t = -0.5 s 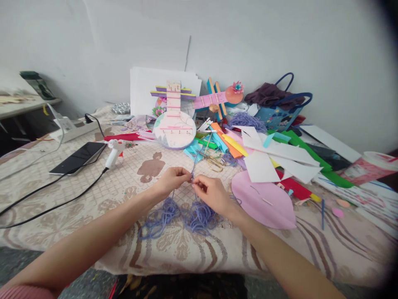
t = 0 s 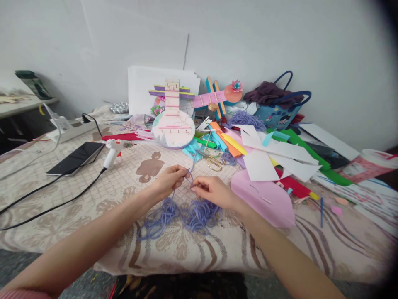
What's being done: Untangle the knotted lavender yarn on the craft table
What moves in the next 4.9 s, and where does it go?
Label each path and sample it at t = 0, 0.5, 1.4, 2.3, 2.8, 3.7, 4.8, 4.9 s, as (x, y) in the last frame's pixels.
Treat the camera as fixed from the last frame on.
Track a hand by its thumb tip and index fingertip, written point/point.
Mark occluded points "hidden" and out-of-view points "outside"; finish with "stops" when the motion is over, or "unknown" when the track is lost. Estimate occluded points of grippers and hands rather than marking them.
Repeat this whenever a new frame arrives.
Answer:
left hand: (191, 171)/(186, 174) (190, 170)/(184, 172) (191, 171)/(185, 174) (195, 178)/(193, 180) (196, 179)/(194, 180) (196, 176)/(192, 178) (191, 169)/(186, 173) (191, 170)/(186, 174)
right hand: (194, 189)/(193, 191) (222, 176)/(218, 175) (227, 197)/(222, 197) (197, 181)/(195, 179) (197, 181)/(196, 180) (198, 184)/(198, 187) (211, 192)/(208, 188) (211, 193)/(208, 188)

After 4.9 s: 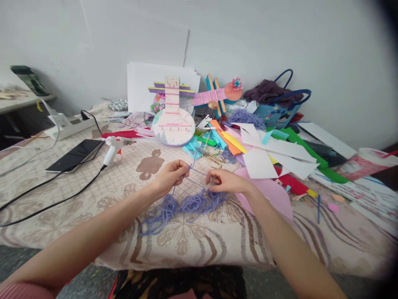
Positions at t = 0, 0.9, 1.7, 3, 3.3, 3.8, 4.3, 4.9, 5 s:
tangled lavender yarn: (187, 203) (191, 196) (191, 192) (190, 191) (190, 191) (190, 196) (184, 197) (175, 194) (175, 194)
left hand: (191, 167)/(186, 171) (191, 166)/(186, 170) (192, 167)/(187, 171) (193, 175)/(194, 176) (194, 173)/(191, 177) (197, 183)/(199, 186) (194, 193)/(195, 182) (173, 161)/(175, 162) (169, 159)/(173, 158)
right hand: (211, 191)/(208, 185) (208, 168)/(204, 166) (227, 163)/(219, 160) (199, 178)/(201, 182) (201, 176)/(203, 180) (199, 175)/(205, 178) (201, 172)/(206, 177) stops

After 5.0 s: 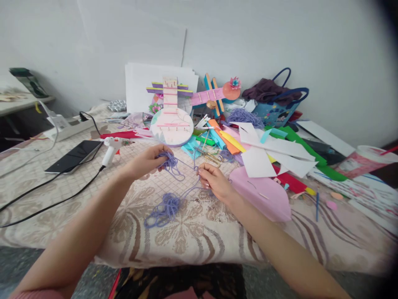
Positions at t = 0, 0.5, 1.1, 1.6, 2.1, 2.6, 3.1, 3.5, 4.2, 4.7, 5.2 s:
tangled lavender yarn: (173, 194) (171, 200) (185, 210) (185, 210) (185, 210) (185, 210) (185, 210) (186, 211) (188, 206) (177, 210) (177, 209)
left hand: (166, 159)/(171, 158) (174, 189)/(178, 182) (189, 171)/(189, 171) (194, 176)/(192, 177) (195, 177)/(194, 179) (196, 179)/(194, 181) (193, 175)/(190, 176) (193, 174)/(190, 178) (190, 170)/(186, 172) stops
right hand: (197, 170)/(201, 175) (197, 171)/(199, 176) (195, 172)/(197, 177) (197, 175)/(197, 180) (199, 179)/(198, 182) (198, 180)/(198, 183) (201, 176)/(199, 180) (189, 194)/(188, 199) (224, 166)/(222, 164) (198, 192)/(195, 191) (194, 195)/(188, 197)

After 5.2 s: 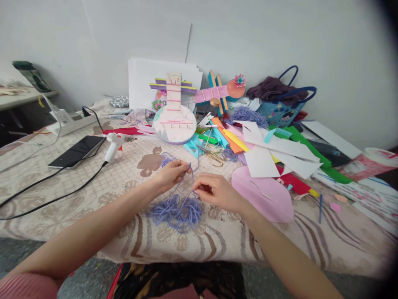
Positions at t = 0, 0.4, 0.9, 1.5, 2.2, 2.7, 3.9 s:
tangled lavender yarn: (180, 207) (178, 208) (182, 199) (182, 199) stops
left hand: (192, 166)/(188, 170) (191, 165)/(188, 170) (197, 171)/(193, 173) (196, 175)/(195, 176) (196, 175)/(194, 176) (191, 172)/(191, 175) (179, 164)/(182, 160)
right hand: (197, 193)/(191, 195) (197, 217)/(191, 212) (212, 174)/(205, 173) (198, 177)/(198, 180) (199, 177)/(199, 180) (201, 176)/(202, 179) (198, 172)/(203, 176)

